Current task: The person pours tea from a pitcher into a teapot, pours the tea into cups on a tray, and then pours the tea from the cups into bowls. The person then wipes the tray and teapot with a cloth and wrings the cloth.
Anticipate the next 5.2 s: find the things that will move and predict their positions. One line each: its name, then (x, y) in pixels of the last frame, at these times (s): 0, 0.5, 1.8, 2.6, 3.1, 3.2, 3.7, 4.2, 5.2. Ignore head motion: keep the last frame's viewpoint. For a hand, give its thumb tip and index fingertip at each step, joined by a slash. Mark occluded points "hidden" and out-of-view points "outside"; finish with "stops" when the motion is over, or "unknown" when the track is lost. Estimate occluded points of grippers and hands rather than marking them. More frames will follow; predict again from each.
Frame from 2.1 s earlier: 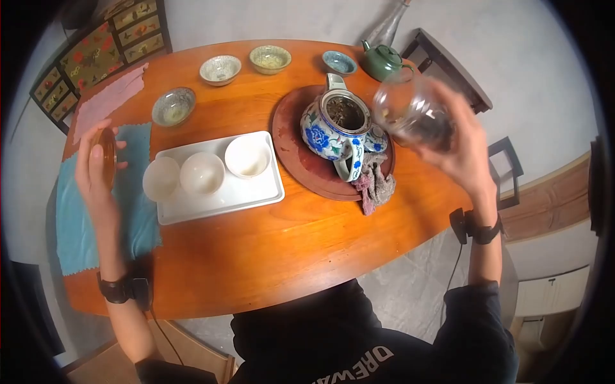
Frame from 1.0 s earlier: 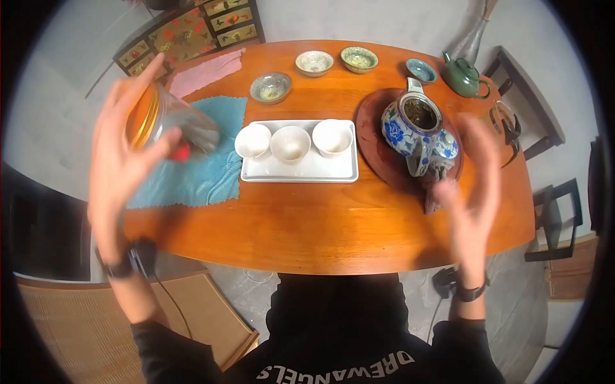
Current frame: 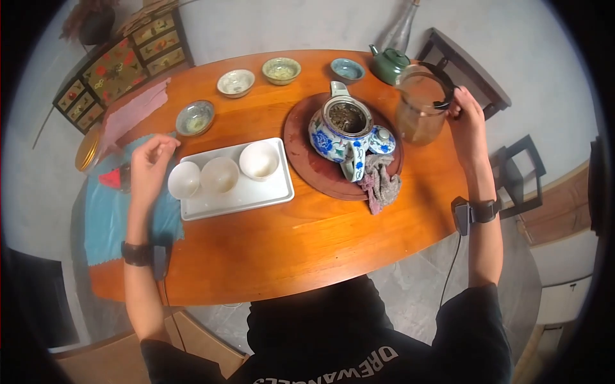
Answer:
glass pitcher with black handle: (422, 104) (376, 96) (382, 96) (416, 104) (416, 105) (427, 101) stops
blue and white floral teapot: (340, 132) (340, 132) (340, 132) (340, 132) (340, 132) (340, 132) (340, 132) (340, 132) (338, 119)
blue and white teapot lid: (381, 140) (381, 140) (381, 140) (381, 140) (381, 140) (381, 140) (383, 136) (352, 109) (341, 97)
left hand: (170, 143)/(174, 147) (176, 150)/(181, 152) (174, 149)/(179, 150) (174, 149)/(178, 150) (173, 149)/(178, 151) (172, 150)/(177, 152) (169, 151)/(173, 151) (163, 151)/(166, 150) (324, 229)/(339, 219)
right hand: (457, 89)/(461, 105) (414, 75)/(418, 78) (433, 71)/(434, 80) (452, 103)/(447, 107) (452, 107)/(445, 113) (454, 110)/(445, 112) (381, 143)/(384, 130) (360, 109)/(360, 96) (367, 122)/(372, 120)

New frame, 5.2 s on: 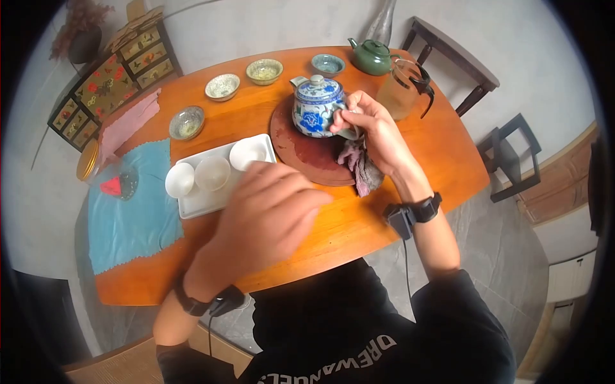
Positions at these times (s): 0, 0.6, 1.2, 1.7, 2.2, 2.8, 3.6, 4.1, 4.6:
blue and white floral teapot: (318, 110) (345, 95) (336, 124) (305, 131) (298, 128) (299, 126) (253, 139) (268, 131) (240, 137)
blue and white teapot lid: (318, 89) (352, 68) (349, 104) (321, 111) (312, 107) (310, 105) (267, 110) (282, 105) (252, 95)
pink and gray rag: (360, 166) (350, 141) (363, 156) stops
left hand: (308, 210)/(321, 199) (380, 189)/(379, 151) (329, 200)/(352, 162) (310, 200)/(296, 143) (316, 209)/(288, 151) (322, 209)/(290, 153) (298, 228)/(239, 166) (314, 230)/(259, 162) (272, 226)/(222, 170)
right hand: (344, 110)/(349, 107) (397, 84)/(401, 98) (381, 101)/(407, 119) (341, 101)/(371, 108) (323, 94)/(362, 90) (321, 94)/(361, 88) (272, 97)/(312, 87) (288, 90)/(337, 77) (268, 74)/(315, 76)

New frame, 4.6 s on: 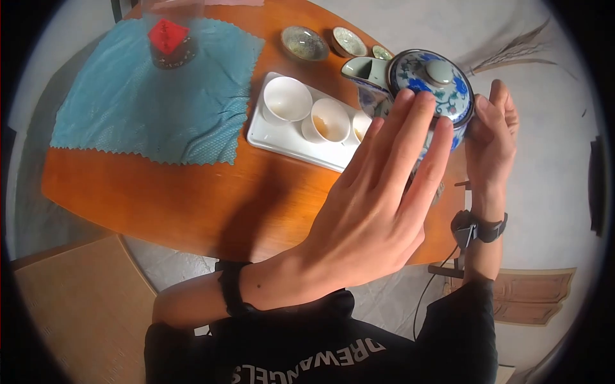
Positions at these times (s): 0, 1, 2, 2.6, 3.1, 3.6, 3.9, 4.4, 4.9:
blue and white floral teapot: (418, 106) (432, 94) (390, 42) (418, 43) (425, 45) (447, 61) (445, 62) (473, 78) (468, 102)
blue and white teapot lid: (431, 84) (451, 66) (394, 17) (417, 27) (434, 27) (445, 47) (440, 48) (481, 66) (466, 90)
left hand: (413, 200)/(441, 126) (438, 188)/(468, 108) (420, 102)/(405, 24) (454, 89)/(420, 32) (463, 87)/(440, 30) (471, 96)/(446, 47) (467, 93)/(439, 48) (496, 113)/(483, 68) (485, 129)/(469, 89)
right hand: (479, 92)/(498, 121) (495, 87)/(512, 111) (430, 25)/(454, 41) (439, 27)/(457, 34) (457, 40)/(469, 53) (465, 49)/(478, 58) (458, 47)/(470, 53) (497, 77)/(506, 88) (484, 83)/(483, 83)

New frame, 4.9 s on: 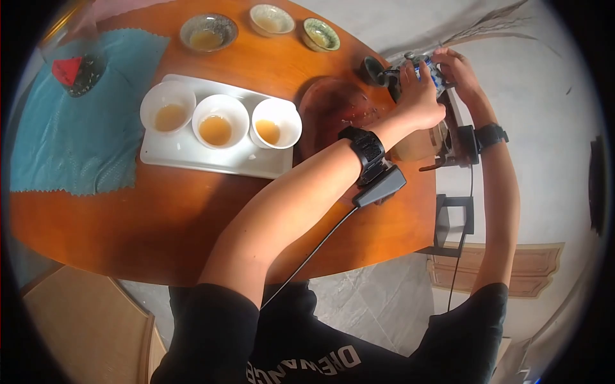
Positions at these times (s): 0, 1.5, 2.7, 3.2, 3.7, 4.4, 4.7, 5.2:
blue and white floral teapot: (415, 78) (406, 65) (368, 131) (363, 139) stops
blue and white teapot lid: (411, 63) (393, 54) (386, 109) (377, 126) stops
white cup: (168, 108) (168, 108) (168, 108) (168, 108) (165, 108) (197, 103) (194, 108) (195, 109)
white cup: (276, 124) (276, 124) (276, 124) (276, 124) (276, 124) (273, 110) (260, 100) (259, 90)
left hand: (439, 109)/(415, 62) (419, 88)/(391, 49) (376, 104)/(394, 103) (262, 101)/(313, 63) (165, 144)/(179, 84) (175, 132)/(226, 78) (169, 130)/(227, 84) (167, 126)/(231, 96)
right hand: (435, 54)/(435, 53) (405, 37)/(401, 39) (399, 141)/(394, 136) (380, 169)/(383, 166) (308, 191)/(339, 129) (271, 136)/(297, 83) (275, 125)/(275, 73) (274, 105)/(240, 69)

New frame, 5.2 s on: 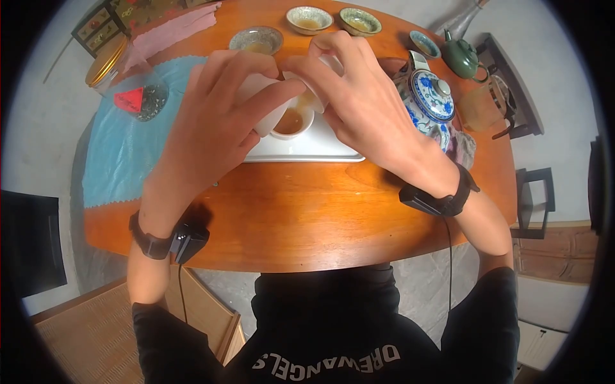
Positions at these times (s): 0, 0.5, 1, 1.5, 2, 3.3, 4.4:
white cup: (264, 104) (267, 103) (236, 85) (236, 103) (237, 106) (229, 117) (233, 126)
white cup: (290, 116) (290, 116) (290, 116) (290, 116) (512, 56) (520, 62) (284, 116)
white cup: (317, 79) (317, 83) (340, 104) stops
left hand: (242, 123)/(293, 87) (246, 117)/(300, 95) (246, 111)/(239, 52) (244, 125)/(243, 66) (241, 131)/(251, 70) (226, 145)/(242, 79) (225, 142)/(224, 78)
right hand: (334, 90)/(295, 64) (336, 90)/(300, 69) (337, 125)/(341, 82) (291, 140)/(304, 87) (521, 66)/(506, 44) (512, 74)/(515, 44) (298, 120)/(306, 42)

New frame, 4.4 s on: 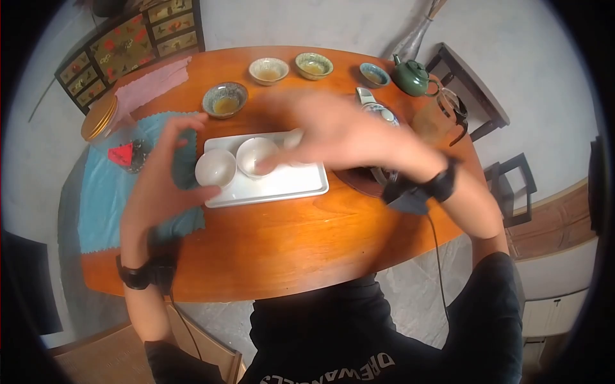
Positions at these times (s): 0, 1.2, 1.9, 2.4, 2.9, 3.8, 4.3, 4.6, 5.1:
gray patterned bowl: (224, 100) (241, 63) (267, 61) (253, 62) (240, 63) (231, 81) (226, 91) stops
cream patterned bowl: (268, 71) (268, 71) (268, 71) (268, 71) (268, 71) (281, 68) (279, 66) (308, 41) (433, 65)
green patterned bowl: (313, 65) (313, 65) (313, 65) (313, 65) (311, 64) (475, 88) (462, 87) (461, 88) (489, 102)
blue patterned bowl: (374, 74) (329, 48) (335, 47) (346, 65) (352, 73) stops
left hand: (212, 185)/(206, 133) (243, 78)/(231, 48) (253, 76)/(267, 42) (263, 63)/(291, 52) (239, 80)/(226, 47) (286, 88)/(272, 51) (276, 83)/(265, 57) (300, 59)/(293, 31) (424, 79)/(423, 49)
right hand: (267, 165)/(267, 96) (331, 65)/(330, 38) (337, 61)/(338, 34) (342, 81)/(351, 66) (309, 80)/(306, 47) (476, 103)/(470, 71) (468, 99)/(457, 80) (468, 103)/(459, 90) (480, 111)/(483, 85)

